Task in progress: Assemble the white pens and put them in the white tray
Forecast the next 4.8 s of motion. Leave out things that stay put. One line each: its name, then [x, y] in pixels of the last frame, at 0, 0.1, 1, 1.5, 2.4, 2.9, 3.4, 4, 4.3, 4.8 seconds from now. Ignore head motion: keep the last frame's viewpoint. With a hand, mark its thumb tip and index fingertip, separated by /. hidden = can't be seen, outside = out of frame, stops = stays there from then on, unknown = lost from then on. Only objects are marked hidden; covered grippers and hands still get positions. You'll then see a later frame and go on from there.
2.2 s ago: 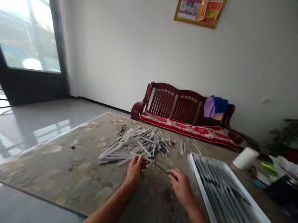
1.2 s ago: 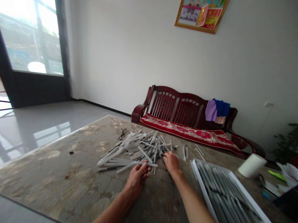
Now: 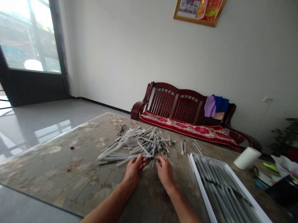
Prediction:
white pen barrel: [142, 157] [142, 157] [144, 157] [145, 157] [145, 158] [146, 158] [147, 160] [149, 161] stops
left hand: [142, 155]/[141, 157] [142, 155]/[141, 157] [146, 155]/[144, 157] [147, 157]/[145, 157] [146, 157]/[146, 157] [148, 158]/[147, 158] [149, 158]/[148, 159] [150, 160]/[149, 161] stops
right hand: [158, 162]/[154, 159] [156, 160]/[153, 157] [158, 159]/[158, 157] [159, 160]/[159, 158] [159, 160]/[159, 157] [159, 162]/[159, 160] [159, 162]/[159, 161] [160, 161]/[157, 165] [160, 161]/[158, 170] [159, 162]/[158, 170]

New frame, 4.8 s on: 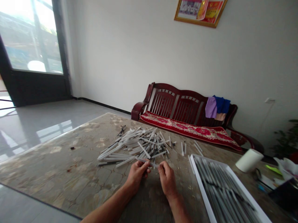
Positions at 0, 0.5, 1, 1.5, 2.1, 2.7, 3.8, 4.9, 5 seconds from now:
white pen barrel: [149, 163] [150, 166] [155, 168] [141, 159] [145, 160] [149, 165] [235, 179] hidden hidden
left hand: [151, 162]/[150, 163] [153, 164]/[152, 166] [154, 170]/[154, 171] [148, 159]/[148, 160] [148, 159]/[147, 159] [150, 162]/[148, 163] [157, 173]/[157, 173] [152, 162]/[153, 165] [150, 160]/[151, 165]
right hand: [159, 163]/[158, 171] [162, 162]/[159, 173] [164, 157]/[162, 167] [170, 153]/[168, 152] [161, 166]/[159, 164] [156, 167]/[154, 167] [232, 173]/[234, 178] [155, 164]/[153, 164] [158, 160]/[156, 160]

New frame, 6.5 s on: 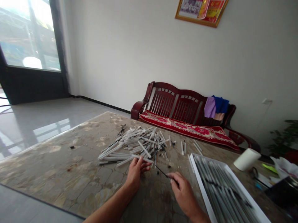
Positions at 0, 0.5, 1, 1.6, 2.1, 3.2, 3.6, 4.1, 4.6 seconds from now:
white pen barrel: [142, 158] [143, 159] [145, 159] [147, 159] [149, 160] [149, 161] [150, 162] stops
left hand: [145, 155]/[143, 160] [146, 156]/[145, 160] [148, 157]/[145, 160] [150, 159]/[148, 158] [152, 160]/[149, 159] [152, 161]/[149, 160] [152, 161]/[149, 161] stops
right hand: [172, 180]/[165, 176] [173, 178]/[166, 174] [169, 162]/[163, 159] [163, 165]/[161, 166] [162, 163]/[165, 163] [162, 166]/[163, 164] [162, 165]/[162, 163] [163, 163]/[159, 168] [162, 165]/[160, 169]

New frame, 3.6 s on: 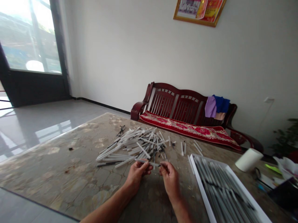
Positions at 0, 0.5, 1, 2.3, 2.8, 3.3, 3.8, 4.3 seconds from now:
white pen barrel: [149, 163] [148, 163] [149, 164] [150, 166] [150, 166] [152, 164] [144, 160] [140, 159]
left hand: [150, 162]/[148, 162] [151, 162]/[148, 163] [151, 163]/[149, 164] [152, 164]/[149, 165] [152, 164]/[149, 166] [149, 165]/[147, 162] [146, 161]/[147, 161] [145, 159]/[145, 159]
right hand: [161, 166]/[160, 165] [161, 165]/[158, 169] [161, 166]/[159, 170] [161, 167]/[158, 176] [160, 168]/[158, 177] [161, 166]/[160, 179] [160, 162]/[159, 165] [159, 150]/[158, 147]

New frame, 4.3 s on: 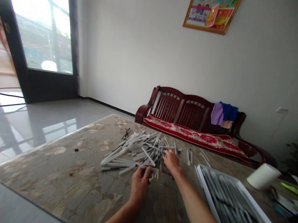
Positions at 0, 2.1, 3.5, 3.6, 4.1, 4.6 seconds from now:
white tray of pens: [231, 197] [231, 197] [225, 202] [212, 188] [206, 180] [202, 173]
white pen barrel: [146, 167] [161, 182] hidden hidden hidden hidden
left hand: [151, 167]/[151, 167] [162, 186]/[167, 179] outside/[204, 200] [194, 209]/[192, 187] [183, 203]/[185, 181] [163, 183]/[169, 182]
right hand: [164, 157]/[163, 153] [167, 172]/[166, 172] [245, 204]/[240, 204] [236, 193]/[230, 194] [210, 160]/[209, 157] [170, 140]/[172, 142]

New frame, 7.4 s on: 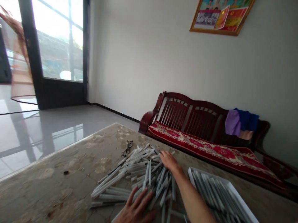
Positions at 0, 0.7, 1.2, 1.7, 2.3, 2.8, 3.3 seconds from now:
pile of white pen parts: [140, 175] [141, 186] [139, 182] stops
left hand: [146, 218]/[156, 211] outside [155, 220]/[157, 203] outside outside outside outside
right hand: [161, 155]/[161, 155] [180, 199]/[178, 191] [181, 217]/[181, 201] outside/[188, 207] [186, 220]/[182, 212] outside outside/[184, 221]

